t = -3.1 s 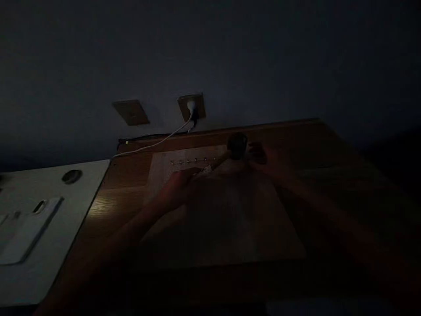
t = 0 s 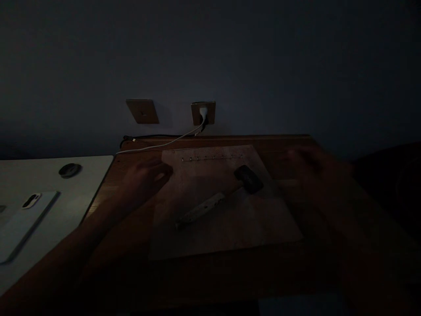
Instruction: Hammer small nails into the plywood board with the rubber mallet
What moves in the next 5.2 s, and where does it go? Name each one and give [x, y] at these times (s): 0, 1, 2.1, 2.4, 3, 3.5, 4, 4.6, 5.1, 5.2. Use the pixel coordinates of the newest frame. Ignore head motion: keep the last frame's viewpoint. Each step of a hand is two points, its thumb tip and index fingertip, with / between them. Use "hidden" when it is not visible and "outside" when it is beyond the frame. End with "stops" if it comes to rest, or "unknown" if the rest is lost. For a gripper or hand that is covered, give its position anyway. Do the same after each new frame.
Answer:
left hand: [168, 173]/[171, 173] [182, 157]/[189, 160] [189, 156]/[194, 159] [193, 156]/[199, 159] [194, 158]/[199, 160] [197, 160]/[198, 161] [195, 159]/[203, 161] [195, 160]/[202, 161] [208, 153]/[209, 153] [212, 151]/[212, 151]
right hand: [285, 153]/[280, 156] [229, 152]/[224, 147] [214, 153]/[206, 156] [209, 156]/[202, 162] [211, 153]/[200, 156] [233, 155]/[230, 158] [232, 158]/[228, 160] unknown

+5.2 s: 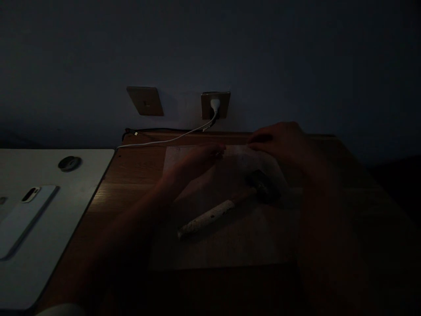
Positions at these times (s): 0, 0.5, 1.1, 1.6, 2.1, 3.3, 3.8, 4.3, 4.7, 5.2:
rubber mallet: [236, 202] [236, 202] [236, 202] [236, 202] [236, 202] [236, 202] [236, 202] [236, 202] [236, 202] [240, 209]
plywood board: [222, 203] [222, 203] [222, 203] [222, 203] [225, 199] [176, 201] [230, 205] [251, 206] [231, 208] [227, 210]
left hand: [223, 150]/[223, 151] [224, 143]/[229, 145] [228, 154]/[232, 157] [228, 159]/[232, 160] [153, 230]/[156, 206] [84, 252]/[88, 218] [141, 246]/[160, 218] [190, 245]/[208, 221] [165, 237]/[181, 214] [204, 232]/[213, 213]
right hand: [251, 146]/[245, 145] [226, 152]/[213, 150] [239, 132]/[227, 131] [246, 128]/[234, 129] [293, 162]/[282, 155] [228, 206]/[224, 191] unknown

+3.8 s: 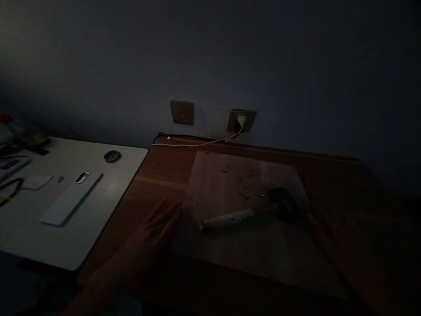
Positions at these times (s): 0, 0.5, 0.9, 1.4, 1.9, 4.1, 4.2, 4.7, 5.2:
rubber mallet: [257, 212] [257, 212] [257, 212] [263, 217] [261, 218] [139, 170] [146, 167] [183, 173] [197, 171]
plywood board: [249, 212] [267, 217] [247, 216] [243, 217] stops
left hand: [168, 234]/[188, 211] [210, 242]/[230, 221] [189, 230]/[205, 211] [223, 232]/[233, 216] [227, 232]/[232, 225] [138, 193]/[145, 206] [141, 192]/[144, 206] [165, 195]/[163, 205] [176, 188]/[171, 193]

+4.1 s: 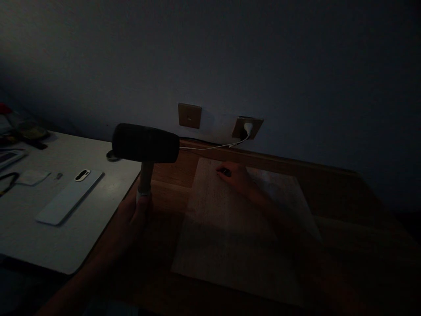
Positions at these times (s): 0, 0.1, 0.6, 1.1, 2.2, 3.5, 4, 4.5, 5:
rubber mallet: [146, 171] [153, 169] [187, 176] [198, 174] [188, 168] [204, 173] [200, 171] [205, 171] [212, 173]
small nail: hidden hidden hidden hidden hidden [246, 176] [234, 174] [234, 175] hidden
left hand: [142, 195]/[147, 209] [146, 194]/[147, 208] [170, 198]/[166, 208] [179, 191]/[174, 196] [175, 189]/[166, 198] [191, 187]/[182, 194] [185, 186]/[178, 195] [190, 187]/[182, 196] [199, 187]/[188, 191]
right hand: [218, 173]/[214, 173] [218, 174]/[214, 173] [218, 174]/[213, 166] [239, 168]/[235, 161] [230, 176]/[222, 173] [251, 183]/[244, 178] [235, 175]/[231, 174] [233, 177]/[230, 168] [264, 184]/[257, 177]

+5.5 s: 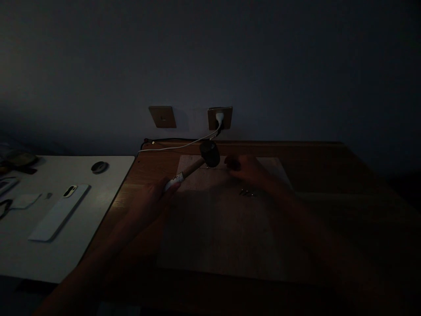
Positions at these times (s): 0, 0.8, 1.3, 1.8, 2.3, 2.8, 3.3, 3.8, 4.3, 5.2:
rubber mallet: [193, 168] [191, 167] [203, 167] [203, 170] [194, 168] [191, 169] [194, 170] [209, 167] [211, 167] [213, 171]
left hand: [175, 184]/[169, 194] [174, 184]/[169, 193] [186, 183]/[179, 190] [187, 185]/[180, 194] [178, 185]/[171, 195] [175, 187]/[168, 197] [178, 188]/[173, 196] [192, 183]/[184, 193] [195, 183]/[187, 192] [195, 186]/[187, 190]
right hand: [231, 170]/[223, 165] [224, 169]/[217, 165] [234, 166]/[231, 156] [256, 190]/[247, 191] [238, 170]/[230, 164] [233, 169]/[227, 166] [233, 170]/[227, 167] [232, 168]/[228, 164] [230, 168]/[228, 162] [239, 193]/[235, 193]

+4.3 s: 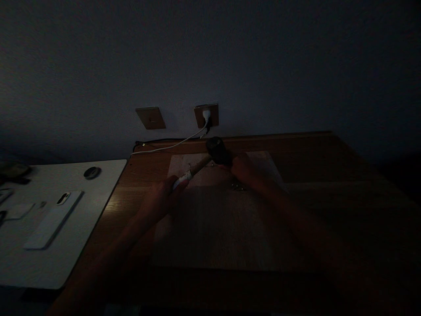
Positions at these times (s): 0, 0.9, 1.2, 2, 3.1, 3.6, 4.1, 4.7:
rubber mallet: [201, 165] [204, 169] [199, 166] [200, 166] [215, 165] [205, 161] [205, 160] [211, 164]
small nail: hidden hidden [227, 170] [229, 162] hidden [231, 164] stops
left hand: [185, 182]/[179, 192] [185, 186]/[179, 190] [182, 185]/[178, 189] [182, 186]/[178, 190] [199, 180]/[190, 185] [191, 177]/[184, 184] [192, 177]/[185, 188] [196, 181]/[191, 190]
right hand: [221, 165]/[219, 159] [230, 189]/[226, 190] [233, 177]/[226, 175] [233, 165]/[224, 161] [247, 166]/[241, 157] [230, 198]/[227, 203] [248, 162]/[242, 159] [244, 165]/[238, 164]

